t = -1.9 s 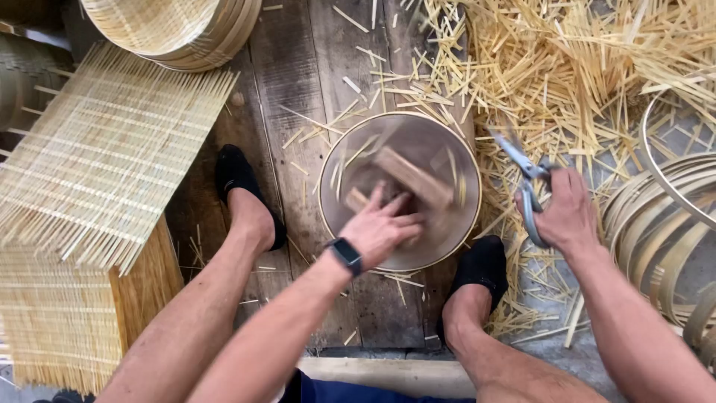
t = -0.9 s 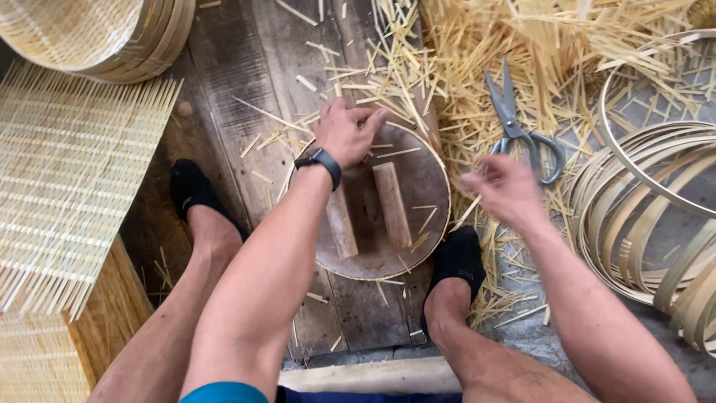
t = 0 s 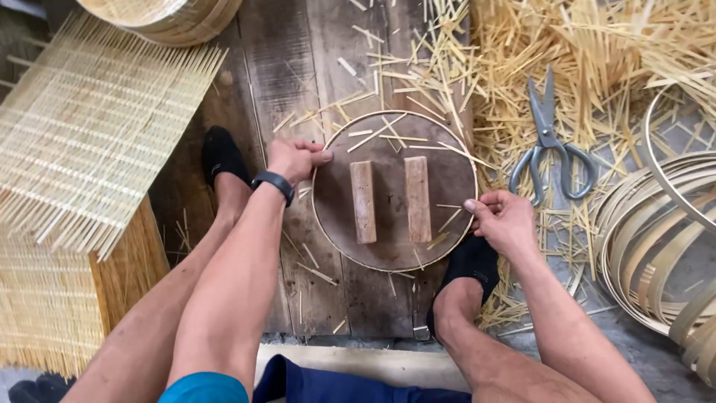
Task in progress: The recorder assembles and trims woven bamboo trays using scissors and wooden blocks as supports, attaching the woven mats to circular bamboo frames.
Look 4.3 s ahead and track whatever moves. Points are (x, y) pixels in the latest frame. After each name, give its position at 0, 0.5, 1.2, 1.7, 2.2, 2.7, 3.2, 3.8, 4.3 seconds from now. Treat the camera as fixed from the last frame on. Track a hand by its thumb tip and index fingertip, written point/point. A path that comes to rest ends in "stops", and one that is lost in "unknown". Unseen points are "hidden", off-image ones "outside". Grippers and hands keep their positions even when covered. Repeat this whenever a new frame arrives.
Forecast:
round wooden mold with two handles: (394, 190) (392, 200) (407, 158) (412, 128) (469, 172) (462, 178) (329, 112) stops
round woven bamboo tray: (394, 193) (390, 205) (408, 163) (403, 143) (474, 168) (323, 145) (419, 188) (397, 168) (265, 32)
left hand: (329, 155)/(321, 150) (324, 225)/(327, 229) (393, 231)/(388, 235) (361, 215)/(348, 186) (396, 156)/(399, 115) (193, 77)/(214, 110) (335, 118)/(344, 142) (441, 255)/(457, 219) (296, 123)/(302, 107)
right hand: (468, 203)/(475, 204) (464, 212)/(478, 216) (478, 182)/(479, 181) (409, 174)/(423, 155) (467, 199)/(463, 165) (452, 233)/(446, 209) (503, 212)/(486, 202) (486, 253)/(467, 234) (507, 221)/(498, 215)

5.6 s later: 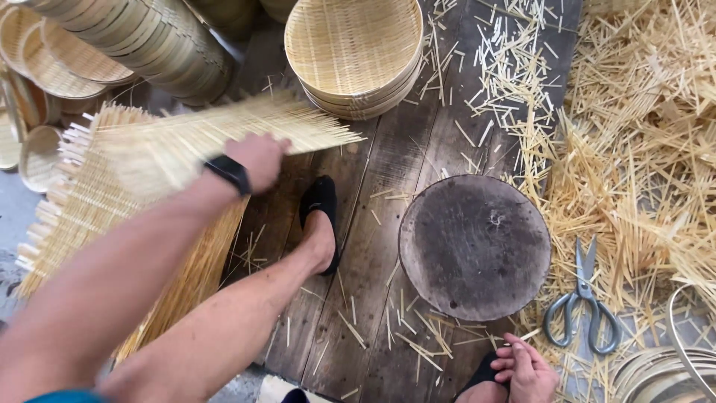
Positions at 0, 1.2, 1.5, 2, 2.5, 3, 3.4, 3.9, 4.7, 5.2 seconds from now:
woven bamboo mat: (218, 140) (455, 257) (454, 257) (463, 255) (464, 255) (468, 255) (463, 255) (465, 255) (489, 266) (489, 266)
thin bamboo hoop: (696, 341) (696, 341) (696, 341) (696, 341) (696, 341) (696, 341) (696, 341) (696, 341) outside (704, 285)
left hand: (270, 159)/(287, 144) (377, 241)/(373, 232) (379, 241)/(375, 233) (408, 265)/(386, 233) (406, 265)/(386, 234) (408, 265)/(388, 237) (423, 328)/(410, 334) (428, 315)/(420, 317) (528, 341)/(524, 353) (473, 189)/(498, 206)
right hand: (517, 343)/(508, 335) (526, 300)/(531, 293) (526, 300)/(535, 291) (488, 296)/(530, 284) (493, 297)/(531, 287) (496, 296)/(532, 287) (500, 297)/(537, 287) (637, 336)/(674, 329) outside outside

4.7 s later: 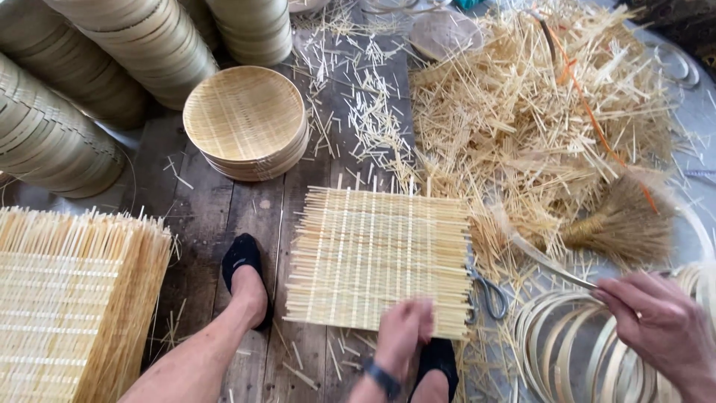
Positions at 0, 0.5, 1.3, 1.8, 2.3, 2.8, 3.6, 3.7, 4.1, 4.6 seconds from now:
thin bamboo hoop: (604, 229) (479, 208) (457, 245) (414, 227) (404, 259) (408, 234) (364, 245) (364, 251) stops
left hand: (427, 300)/(429, 313) (344, 189)/(364, 196) (359, 236)/(366, 248) (308, 214)/(323, 225) (335, 193)/(324, 214) (312, 213)/(324, 234) (297, 245)/(293, 226) (302, 256)/(295, 238) (304, 256)/(294, 251) (306, 257)/(298, 255)
right hand: (603, 295)/(604, 285) (569, 236)/(609, 207) (573, 183)/(552, 205) (513, 204)/(492, 226) (485, 222)/(492, 254) (496, 218)/(479, 234) (424, 255)/(426, 248) stops

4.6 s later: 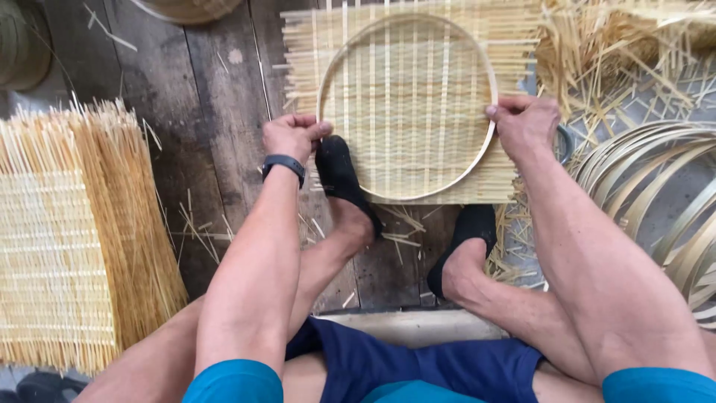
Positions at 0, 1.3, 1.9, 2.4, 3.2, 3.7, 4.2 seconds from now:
woven bamboo mat: (405, 103) (417, 100) (422, 111) (419, 113) (408, 95) (405, 112) (399, 124)
thin bamboo hoop: (406, 107) (413, 118) (421, 114) (417, 115) (407, 109) (404, 125) (400, 131)
left hand: (327, 123)/(317, 121) (399, 24)/(396, 17) (408, 23)/(405, 13) (404, 23)/(403, 17) (394, 18)/(404, 12) (400, 16)/(381, 44) (396, 37)/(380, 56)
right hand: (491, 107)/(494, 98) (379, 213)/(379, 156) (408, 211)/(406, 214) (409, 206)/(406, 204) (420, 52)/(428, 15) (457, 12)/(460, 26) (471, 48)/(460, 89)

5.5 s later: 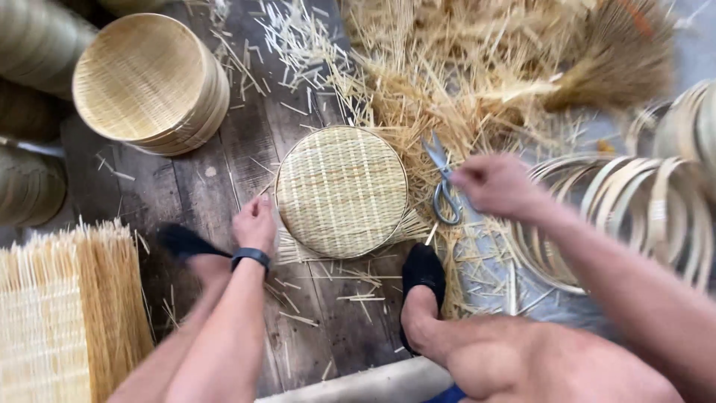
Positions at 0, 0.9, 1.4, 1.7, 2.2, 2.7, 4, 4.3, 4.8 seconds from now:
round wooden mold with two handles: hidden (341, 226) (342, 223) (341, 223) (339, 228) (341, 228) (332, 226) (323, 222) (336, 217)
woven bamboo mat: (341, 193) (339, 228) (335, 233) (335, 233) (335, 233) (335, 233) (335, 233) (323, 232) (345, 227)
straw hand broom: (593, 76) (593, 76) (603, 65) (608, 72) (538, 104) (518, 26) (520, 99) (485, 90) (485, 90)
left hand: (264, 201)/(263, 203) (249, 219)/(278, 216) (347, 211)/(306, 197) (348, 213)/(308, 196) (346, 213)/(308, 198) (347, 214)/(307, 197) (340, 216)/(297, 202) (335, 238)/(277, 235) (324, 240)/(290, 202)
right hand: (454, 183)/(461, 194) (424, 192)/(403, 208) (513, 144)/(532, 147) (550, 122)/(556, 123) (501, 251)/(491, 254) (526, 81)/(521, 90) (506, 159)/(517, 150) (334, 220)/(306, 176) (347, 219)/(332, 183)

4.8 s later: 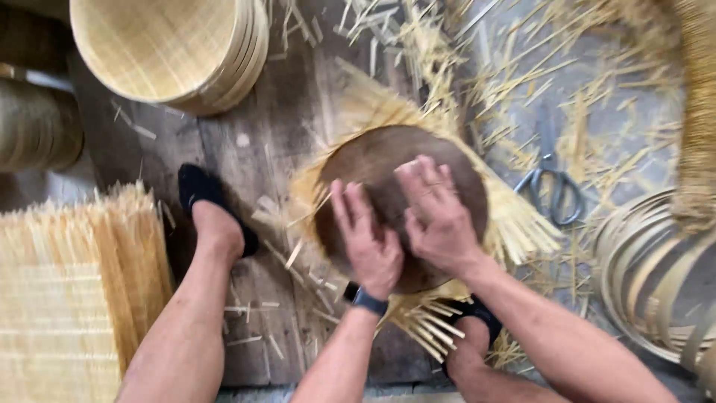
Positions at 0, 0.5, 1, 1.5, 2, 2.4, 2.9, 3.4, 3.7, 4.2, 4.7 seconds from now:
grey metal scissors: (548, 168) (542, 173) (547, 204) (483, 188) (487, 180) (487, 177) (495, 173) (489, 178) (492, 170) (494, 174) (495, 166)
round wooden mold with two handles: (401, 208) (399, 217) (395, 219) (391, 214) (389, 218) (390, 214) (395, 213) (394, 215) (391, 210) (386, 204) (405, 212)
woven bamboo mat: (405, 213) (404, 223) (398, 224) (391, 215) (388, 221) (388, 218) (387, 220) (383, 220) (382, 211) (375, 205) (395, 211)
left hand: (381, 228)/(349, 183) (376, 174)/(333, 118) (371, 192)/(332, 136) (423, 230)/(414, 172) (416, 242)/(421, 180) (413, 242)/(421, 187) (414, 250)/(437, 203) (403, 254)/(434, 223) (402, 259)/(430, 233) (421, 190)/(347, 184) (445, 225)/(390, 175)
right hand: (412, 210)/(404, 167) (543, 189)/(566, 183) (527, 226)/(526, 223) (487, 205)/(511, 195) (512, 189)/(521, 181) (511, 184)/(522, 183) (507, 183)/(527, 182) (494, 190)/(518, 176) (515, 179)/(526, 174) (511, 188)/(526, 185) (514, 185)/(531, 171)

